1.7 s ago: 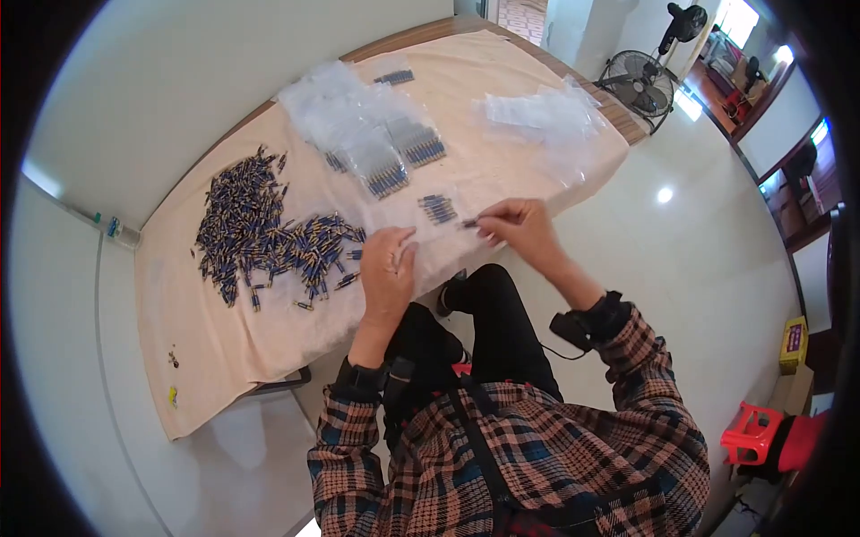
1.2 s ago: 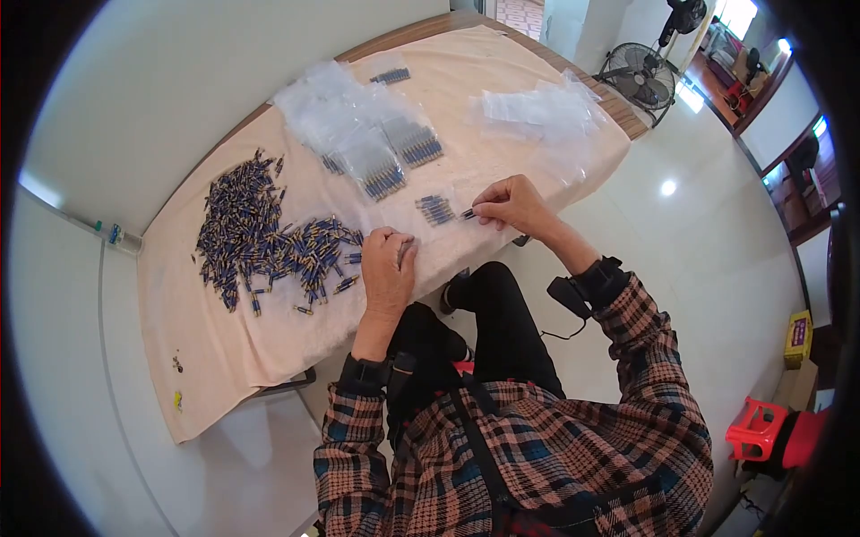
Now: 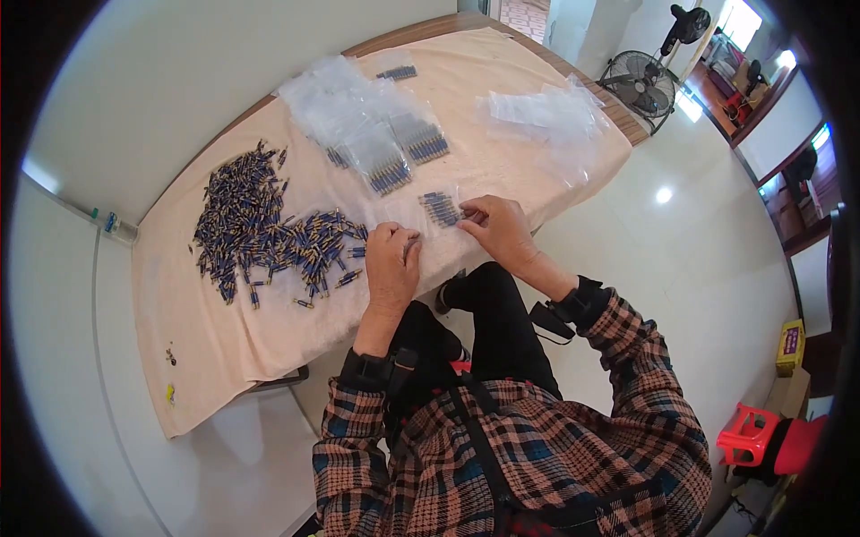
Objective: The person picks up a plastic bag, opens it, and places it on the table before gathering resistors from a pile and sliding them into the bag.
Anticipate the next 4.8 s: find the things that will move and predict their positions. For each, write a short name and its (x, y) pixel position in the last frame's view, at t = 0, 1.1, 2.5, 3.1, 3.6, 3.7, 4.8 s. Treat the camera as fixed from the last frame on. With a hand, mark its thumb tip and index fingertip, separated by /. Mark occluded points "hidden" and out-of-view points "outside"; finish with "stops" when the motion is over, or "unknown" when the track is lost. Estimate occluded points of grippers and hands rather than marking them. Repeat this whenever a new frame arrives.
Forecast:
clear plastic bag of resistors: (442, 212) (439, 196) (429, 203) (435, 204) (436, 213) (433, 215) (424, 232)
left hand: (416, 244)/(414, 236) (430, 211)/(415, 188) (415, 193)/(407, 199) (413, 194)/(407, 199) (414, 196)/(405, 199) (411, 198)/(405, 202) (419, 246)/(420, 238)
right hand: (464, 224)/(464, 208) (457, 190)/(451, 180) (440, 194)/(432, 180) (458, 186)/(451, 175) (454, 199)/(448, 191) (454, 203)/(450, 198) (447, 223)/(444, 217)

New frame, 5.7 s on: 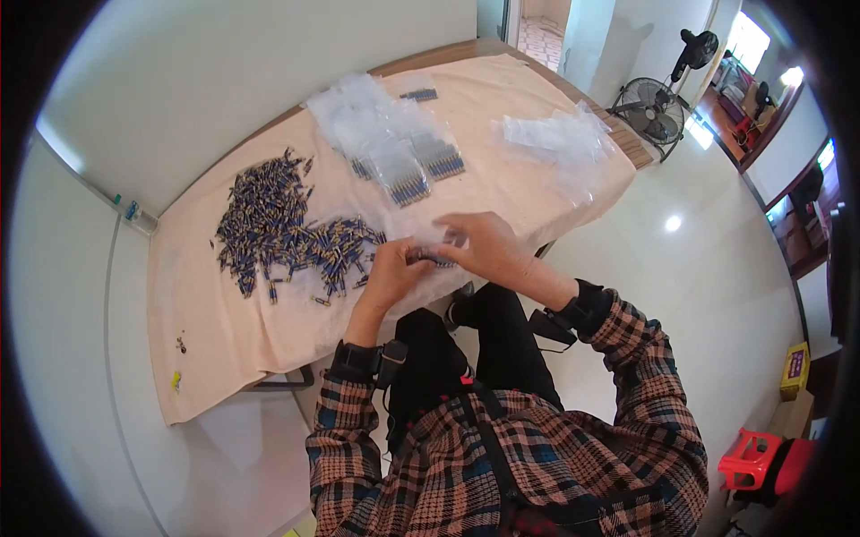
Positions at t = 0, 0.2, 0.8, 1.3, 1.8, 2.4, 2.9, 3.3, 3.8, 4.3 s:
clear plastic bag of resistors: (433, 248) (432, 250) (479, 172) (441, 89) (420, 88) stops
clear plastic zip bag: hidden hidden hidden hidden hidden hidden hidden hidden (560, 183) (558, 151)
right hand: (445, 240)/(447, 227) (442, 244)/(446, 234) (478, 149)/(478, 149) (432, 70)/(434, 69) (440, 65)/(441, 58) (576, 154)/(577, 143) (567, 168)/(576, 149) (563, 219)/(563, 201) (561, 198)/(560, 191) (570, 148)/(561, 149)

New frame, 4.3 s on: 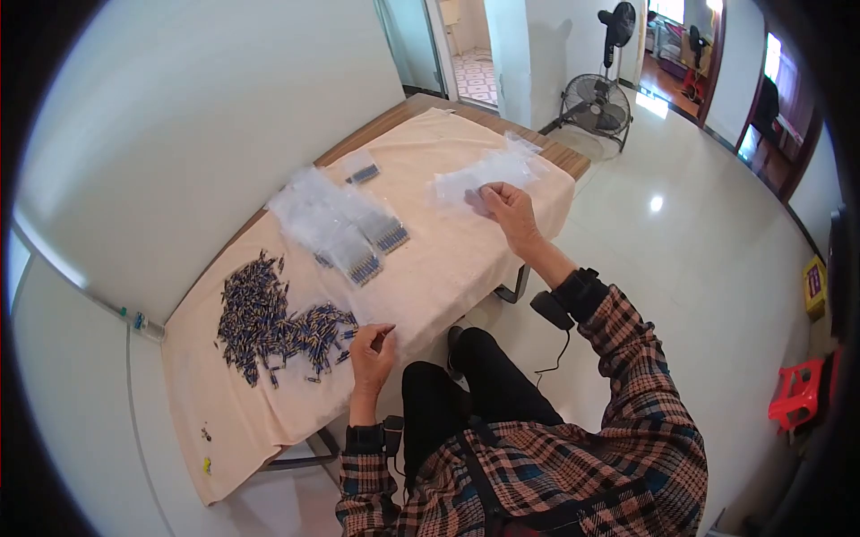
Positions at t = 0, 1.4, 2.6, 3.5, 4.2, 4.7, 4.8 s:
clear plastic zip bag: (473, 199) (407, 335) (412, 344) (389, 337) (384, 304) (378, 295) (378, 295)
left hand: (389, 333)/(390, 329) (407, 356)/(400, 361) (408, 353)/(402, 352) (359, 336)/(368, 340) (362, 339)/(359, 325) (322, 349)/(316, 338) (349, 349)/(345, 339)
right hand: (483, 192)/(476, 195) (398, 315)/(399, 307) (413, 358)/(401, 340) (417, 315)/(416, 318) (413, 278)/(417, 276) (410, 273)/(407, 257) (393, 284)/(385, 267)

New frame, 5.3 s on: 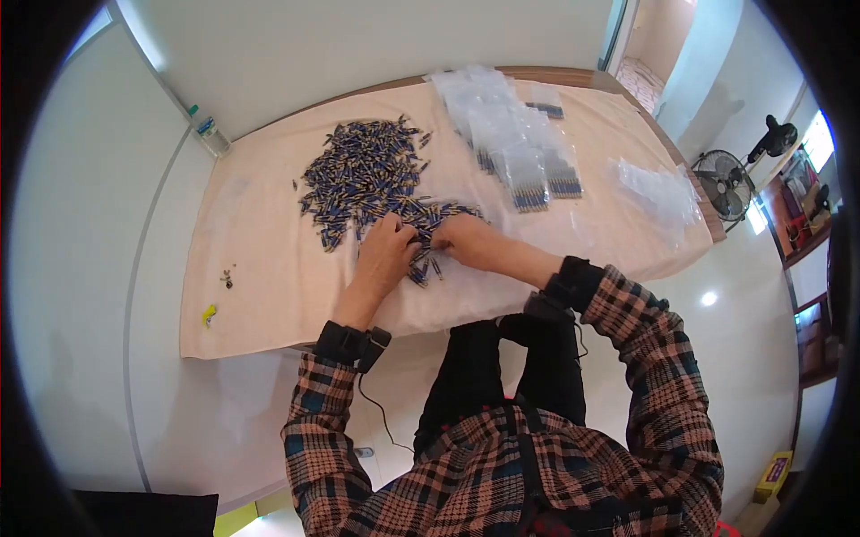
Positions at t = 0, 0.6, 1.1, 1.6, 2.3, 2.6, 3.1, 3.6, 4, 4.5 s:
handful of loose blue resistors: hidden (398, 187) (487, 233) (478, 231) (519, 258) (523, 268) (505, 249) (539, 265) stops
small bunch of blue resistors: hidden hidden hidden hidden hidden hidden hidden (474, 229) (481, 228) (496, 218)
left hand: (416, 245)/(411, 237) (395, 220)/(380, 207) (438, 255)/(446, 234) (423, 231)/(430, 218) (450, 262)/(460, 246) (461, 268)/(465, 244) (442, 240)/(440, 219) (461, 228)/(460, 217) (471, 227)/(470, 230) (478, 227)/(476, 231)
right hand: (446, 248)/(435, 242) (392, 199)/(383, 181) (470, 264)/(453, 252) (457, 231)/(449, 216) (492, 268)/(480, 235) (479, 263)/(470, 236) (476, 235)/(462, 215) (481, 239)/(473, 229) (488, 237)/(482, 231) (496, 208)/(492, 211)

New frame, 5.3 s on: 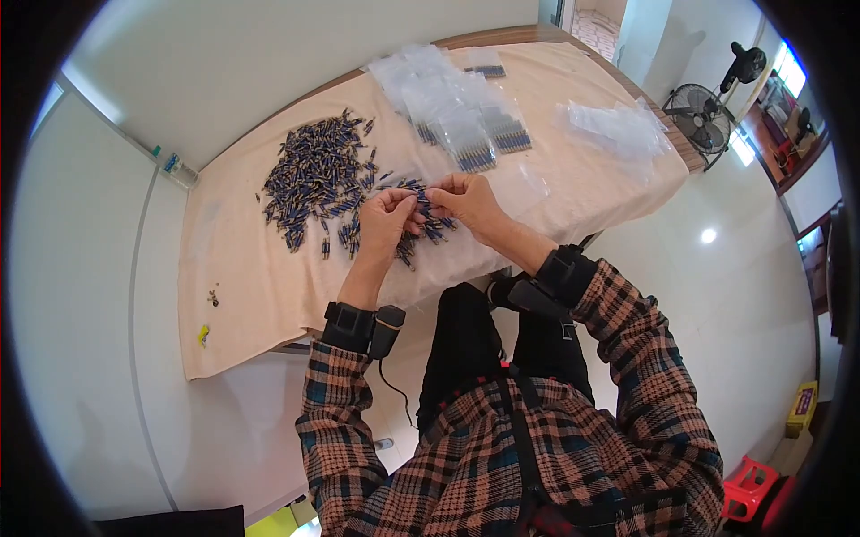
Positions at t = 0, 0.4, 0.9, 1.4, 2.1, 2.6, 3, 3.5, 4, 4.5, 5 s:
small bunch of blue resistors: (422, 195) (417, 186) (439, 195) (440, 200) (444, 203) (444, 204) (467, 202) (563, 163) (552, 176) (537, 191) (532, 194)
left hand: (414, 196)/(415, 194) (404, 196)/(405, 193) (410, 223)/(399, 221) (429, 209)/(430, 210) (433, 201)/(436, 201) (435, 200)/(438, 200) (457, 202)/(460, 203) (498, 222)/(495, 201) stops
right hand: (427, 190)/(426, 192) (432, 178)/(430, 176) (447, 191)/(445, 187) (453, 196)/(450, 192) (454, 204)/(451, 197) (457, 202)/(453, 199) (483, 199)/(479, 194) (573, 159)/(570, 157) (558, 171)/(556, 171) (549, 185)/(541, 184) (548, 193)/(538, 182)

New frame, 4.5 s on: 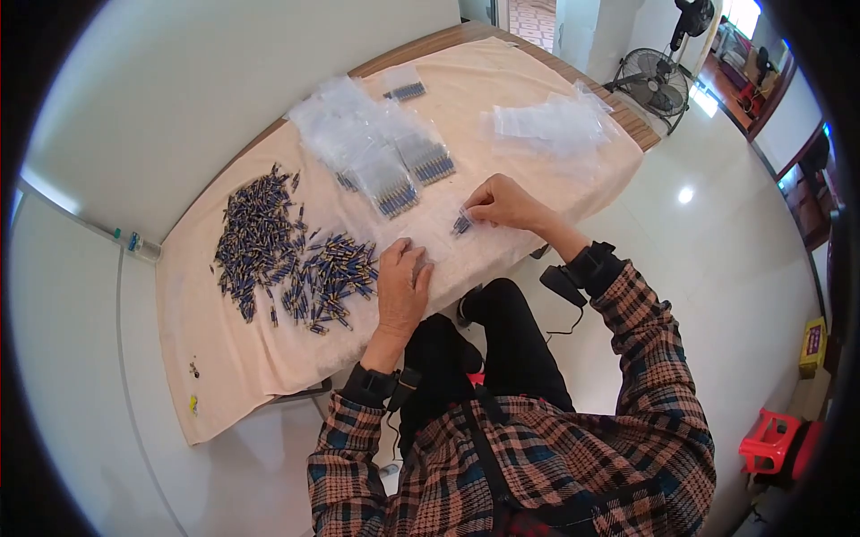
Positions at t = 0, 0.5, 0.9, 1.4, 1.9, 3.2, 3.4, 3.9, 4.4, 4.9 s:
small bunch of blue resistors: (462, 223) (458, 227) (448, 223) (438, 220) stops
left hand: (427, 268)/(420, 250) (427, 268)/(421, 250) (426, 269)/(422, 249) (432, 271)/(441, 250) (428, 273)/(436, 252) (315, 289)/(308, 280) (318, 286)/(309, 275) (352, 266)/(351, 258) (347, 259)/(349, 258) (344, 262)/(347, 260)
right hand: (473, 214)/(467, 213) (476, 222)/(463, 212) (467, 221)/(463, 211) (451, 219)/(466, 211) (458, 213)/(469, 206) (353, 276)/(346, 262) (354, 268)/(348, 258) (360, 249)/(352, 247) (360, 256)/(350, 251) (357, 265)/(349, 260)

